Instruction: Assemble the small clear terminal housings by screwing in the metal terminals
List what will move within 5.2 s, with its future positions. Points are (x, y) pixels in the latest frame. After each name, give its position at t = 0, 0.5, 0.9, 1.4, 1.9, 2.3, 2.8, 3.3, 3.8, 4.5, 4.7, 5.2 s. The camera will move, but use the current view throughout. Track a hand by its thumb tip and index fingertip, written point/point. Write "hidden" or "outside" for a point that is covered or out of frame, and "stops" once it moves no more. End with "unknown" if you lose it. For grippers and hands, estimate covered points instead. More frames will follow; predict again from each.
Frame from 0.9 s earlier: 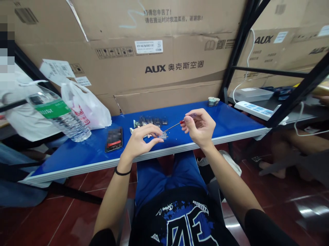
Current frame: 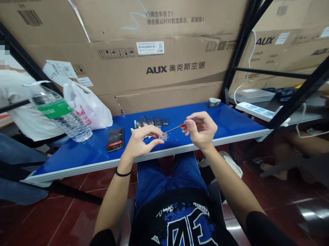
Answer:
left hand: (165, 140)/(162, 137) (164, 140)/(161, 138) (163, 139)/(161, 137) (164, 138)/(163, 137) (164, 139)/(163, 137) (164, 140)/(162, 138) (165, 140)/(163, 138) (165, 140)/(164, 138) (165, 140)/(164, 138) (166, 140)/(164, 138) (167, 141)/(166, 138) (171, 140)/(169, 139)
right hand: (186, 121)/(188, 120) (186, 121)/(187, 120) (185, 121)/(187, 120) (185, 121)/(187, 120) (186, 121)/(188, 120) (185, 121)/(187, 120) (185, 121)/(186, 120) (187, 120)/(186, 121) (187, 120)/(187, 121) (183, 122)/(185, 123) (180, 124)/(182, 115) (188, 120)/(187, 113)

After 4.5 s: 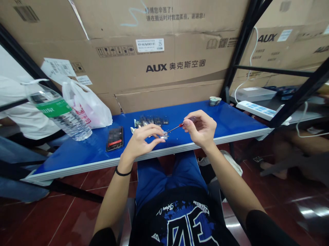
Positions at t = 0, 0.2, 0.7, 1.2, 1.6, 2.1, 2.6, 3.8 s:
right hand: (183, 121)/(185, 122) (180, 122)/(182, 113) (188, 119)/(187, 112) (187, 117)/(187, 114) (186, 116)/(188, 116) (186, 114)/(186, 112) (183, 118)/(187, 116) (186, 117)/(189, 118)

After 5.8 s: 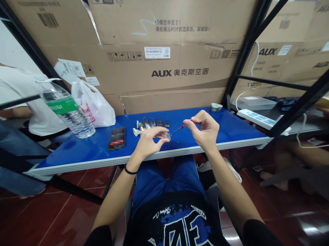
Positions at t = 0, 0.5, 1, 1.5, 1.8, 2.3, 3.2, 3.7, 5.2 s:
clear terminal housing: (167, 137) (166, 136) (167, 136) (162, 130) (163, 134) (165, 135) (169, 130) (169, 130) (167, 133)
white and orange end cap: hidden hidden hidden hidden hidden hidden (152, 136) (153, 135) (160, 133)
left hand: (169, 138)/(169, 132) (168, 138)/(169, 132) (169, 139)/(169, 132) (163, 132)/(164, 125) (164, 136)/(163, 126) (166, 138)/(164, 129) (151, 138)/(153, 132) (155, 137)/(152, 132) (165, 140)/(162, 127)
right hand: (185, 121)/(195, 126) (186, 122)/(190, 122) (185, 120)/(192, 121) (191, 115)/(190, 114) (165, 139)/(167, 131) (166, 139)/(166, 135) (170, 133)/(172, 131) (170, 134)/(172, 131) (170, 138)/(170, 133)

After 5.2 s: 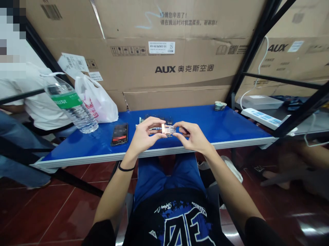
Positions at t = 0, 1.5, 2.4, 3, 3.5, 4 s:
clear terminal housing: (170, 130) (172, 133) (148, 120) (170, 129) hidden hidden
white and orange end cap: (163, 129) (168, 134) (142, 118) (164, 128) (166, 128) (169, 122)
dark translucent casing: (169, 121) hidden (169, 121) (175, 131) (173, 130) (169, 131)
left hand: (169, 136)/(166, 124) (171, 141)/(172, 128) (149, 124)/(146, 113) (169, 135)/(169, 121) (168, 134)/(168, 123) (176, 136)/(173, 120)
right hand: (174, 134)/(173, 130) (171, 131)/(170, 135) (171, 123)/(171, 116) (172, 138)/(168, 127) (167, 137)/(165, 127) (168, 130)/(164, 127)

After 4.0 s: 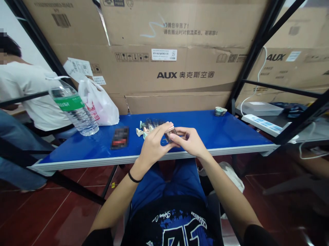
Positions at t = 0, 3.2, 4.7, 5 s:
white and orange end cap: (170, 128) (181, 119) stops
dark translucent casing: (170, 136) (180, 123) stops
left hand: (177, 141)/(174, 125) (148, 139)/(147, 134) (161, 136)/(162, 135) (161, 136)/(163, 134)
right hand: (169, 135)/(165, 132) (197, 152)/(184, 156) (171, 140)/(171, 142) (173, 140)/(172, 141)

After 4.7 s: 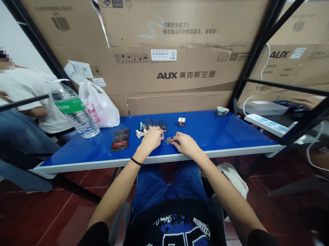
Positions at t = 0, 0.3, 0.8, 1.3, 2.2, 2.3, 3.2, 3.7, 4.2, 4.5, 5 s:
red-handled screwdriver: hidden hidden hidden (192, 144) hidden hidden hidden (193, 124) (193, 126) (189, 126) (188, 129)
clear terminal housing: (162, 136) (162, 135) (163, 135) (161, 143) hidden hidden hidden hidden hidden hidden hidden
small metal terminal: hidden hidden (176, 133) (176, 137) (176, 139) (175, 139) (173, 140) hidden hidden hidden hidden
left hand: (161, 138)/(163, 136) (161, 138)/(163, 135) (164, 137)/(166, 132) (172, 140)/(172, 131) (173, 143)/(172, 135) (173, 143)/(172, 135) (173, 144)/(173, 139) (173, 143)/(173, 137) (172, 143)/(173, 137) (169, 141)/(170, 136) (167, 140)/(167, 136)
right hand: (172, 142)/(171, 143) (174, 141)/(173, 143) (178, 134)/(177, 136) (180, 137)/(179, 141) (179, 141)/(177, 141) (179, 142)/(176, 142) (178, 145)/(172, 143) (195, 119)/(189, 123) (189, 121)/(190, 121) (190, 120)/(187, 122) (190, 120)/(190, 124)

